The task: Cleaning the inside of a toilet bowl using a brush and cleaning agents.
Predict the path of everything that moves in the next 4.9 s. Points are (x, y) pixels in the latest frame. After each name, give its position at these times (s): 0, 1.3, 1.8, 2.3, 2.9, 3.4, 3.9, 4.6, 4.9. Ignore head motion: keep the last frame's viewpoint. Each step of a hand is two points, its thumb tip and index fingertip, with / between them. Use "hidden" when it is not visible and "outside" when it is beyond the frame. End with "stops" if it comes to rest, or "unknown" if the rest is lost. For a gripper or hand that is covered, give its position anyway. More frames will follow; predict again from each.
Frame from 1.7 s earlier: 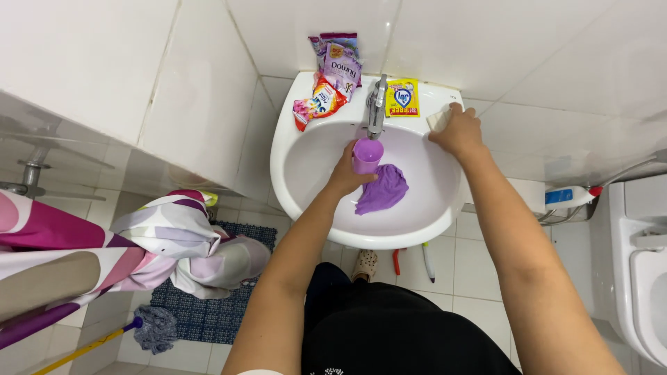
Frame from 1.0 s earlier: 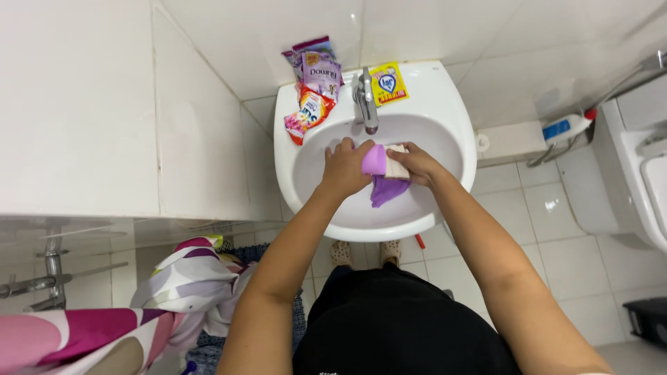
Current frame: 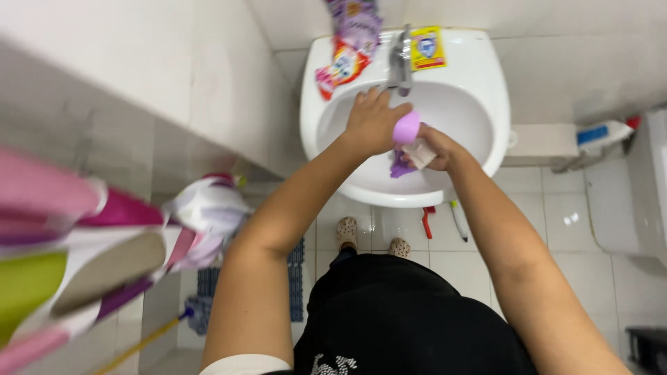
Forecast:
purple plastic cup: (406, 127) (394, 119) (388, 114) (388, 114) (388, 114) (388, 114) (388, 114) (388, 114) (392, 118)
white soap bar: (419, 153) (428, 143) (423, 145) (420, 144) (432, 159) (421, 146) stops
left hand: (398, 137)/(409, 106) (397, 130)/(383, 102) (383, 135)/(381, 95) (415, 155)/(412, 148) (407, 250)/(404, 244) (317, 272)/(315, 266) (255, 260)/(254, 255) (391, 192)/(391, 186) (403, 144)/(391, 131)
right hand: (409, 130)/(402, 128) (431, 144)/(439, 122) (436, 137)/(432, 134) (428, 141)/(430, 142) (431, 146)/(425, 140) (346, 240)/(341, 235) (338, 250)/(331, 245) (431, 155)/(427, 148) (442, 81)/(440, 79)

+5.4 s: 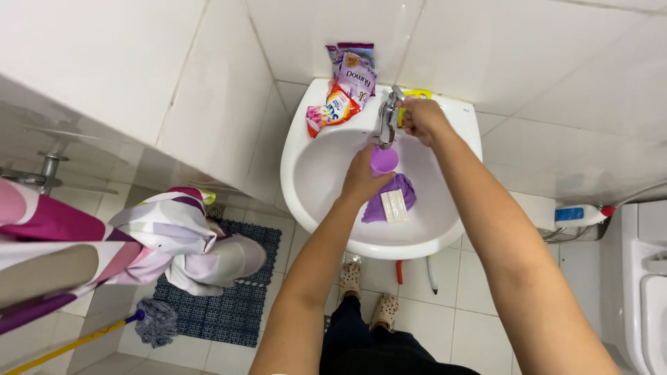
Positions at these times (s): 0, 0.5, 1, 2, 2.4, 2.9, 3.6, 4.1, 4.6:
purple plastic cup: (384, 161) (380, 166) (375, 173) (368, 174) (396, 166) (478, 116) (476, 128) stops
white soap bar: (394, 205) (394, 205) (412, 203) (386, 181) hidden hidden hidden (380, 166) (380, 160)
purple cloth: (388, 199) (388, 199) (401, 191) (413, 198) (403, 201) (388, 205) stops
chrome faucet lever: (396, 97) (412, 102) stops
left hand: (393, 175)/(376, 145) (390, 181)/(372, 149) (384, 184)/(366, 151) (379, 191)/(362, 151) (406, 180)/(390, 145) (480, 139)/(476, 94) (386, 155)/(392, 161) (387, 165)/(380, 157) (384, 162)/(378, 159)
right hand: (401, 101)/(397, 105) (404, 167)/(401, 167) (400, 191)/(415, 183) (417, 157)/(417, 171) (380, 200)/(396, 178) (392, 188)/(397, 175) (380, 175)/(381, 171) (391, 165)/(388, 158) (387, 164)/(390, 159)

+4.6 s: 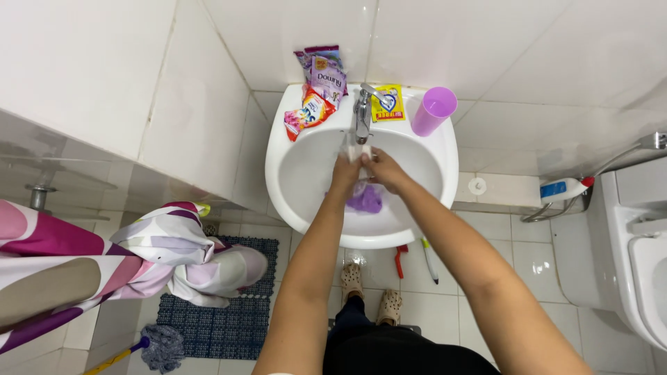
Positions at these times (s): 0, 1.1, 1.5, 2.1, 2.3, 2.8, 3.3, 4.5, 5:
white soap bar: (359, 154) (379, 162) (400, 161) (423, 178) (412, 170) (426, 174) (426, 181) (457, 200) (427, 186)
left hand: (362, 156)/(357, 154) (382, 153)/(387, 153) (400, 169)/(397, 154) (417, 174)/(409, 156) (421, 181)/(414, 163) (421, 153)/(416, 145) (422, 166)/(416, 153) (451, 199)/(442, 179) (425, 195)/(419, 176)
right hand: (366, 157)/(369, 151) (439, 106)/(472, 86) (410, 149)/(395, 146) (424, 160)/(408, 151) (422, 165)/(406, 155) (432, 168)/(415, 157) (432, 172)/(414, 161) (455, 184)/(435, 179) (426, 167)/(399, 167)

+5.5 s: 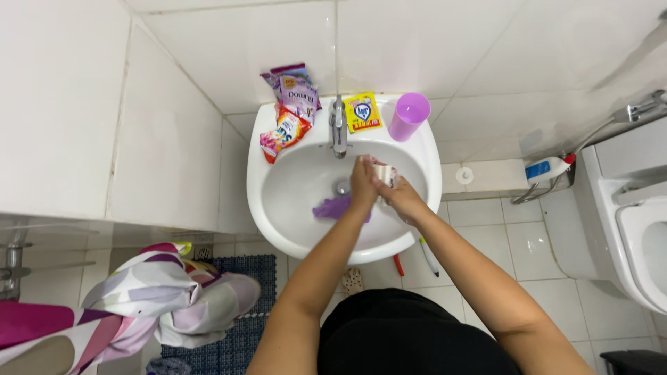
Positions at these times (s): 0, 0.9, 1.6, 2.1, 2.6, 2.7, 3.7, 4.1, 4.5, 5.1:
purple plastic cup: (409, 116) (434, 153) (538, 209) (588, 293) (614, 305) (616, 305) (622, 279) (638, 285) (609, 284) (658, 292)
white soap bar: (384, 175) (405, 110) (405, 123) stops
left hand: (373, 157)/(379, 162) (417, 107)/(419, 103) (567, 255)/(582, 206) (642, 339)/(646, 297) (636, 338)/(650, 299) (636, 336)/(652, 297) (643, 265)/(637, 279) (641, 271)/(640, 279) outside outside
right hand: (375, 180)/(375, 178) (438, 168)/(439, 169) (563, 246)/(565, 248) (632, 310)/(632, 313) (639, 323)/outside (637, 322)/(659, 297) outside outside (629, 310)/(654, 288) outside

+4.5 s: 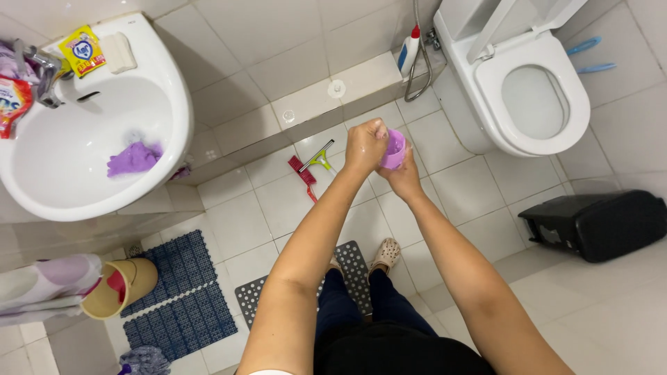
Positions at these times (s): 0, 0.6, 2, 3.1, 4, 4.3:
purple plastic cup: (392, 149) (427, 144) (656, 107) (647, 67) (583, 87) (575, 93)
purple holder with blue toilet brushes: (586, 57) (586, 57) (586, 57) (586, 57) (586, 57) (552, 50)
left hand: (384, 134)/(380, 138) (407, 130)/(414, 123) (654, 85)/(647, 90) (630, 50)/(625, 55) (562, 77)/(561, 80) (551, 86)/(548, 81)
right hand: (375, 166)/(392, 137) (405, 160)/(423, 132) (633, 111)/(660, 102) (629, 65)/(648, 61) (572, 89)/(588, 82) (562, 94)/(578, 88)

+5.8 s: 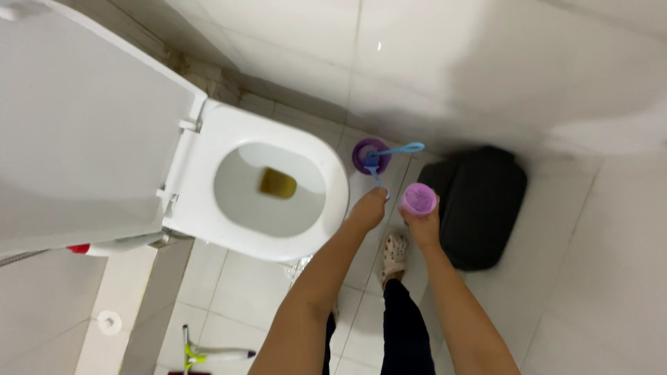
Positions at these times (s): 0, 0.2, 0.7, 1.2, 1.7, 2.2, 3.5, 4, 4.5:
purple plastic cup: (419, 200) (414, 212) (381, 268) (283, 315) (205, 293) (196, 270) (184, 341) (160, 345) outside
purple holder with blue toilet brushes: (371, 157) (377, 171) (334, 244) (226, 287) (164, 262) (170, 254) (154, 261) stops
left hand: (382, 197)/(383, 195) (379, 212)/(381, 211) (335, 273)/(339, 270) (247, 319)/(252, 313) (166, 289)/(170, 283) (151, 288)/(141, 267) (158, 365)/(151, 352) (125, 369)/(128, 364) outside
right hand: (401, 208)/(421, 191) (396, 221)/(416, 202) (365, 280)/(384, 255) (276, 331)/(282, 299) (201, 308)/(203, 279) (192, 286)/(194, 259) (180, 365)/(176, 319) (157, 373)/(148, 321) outside

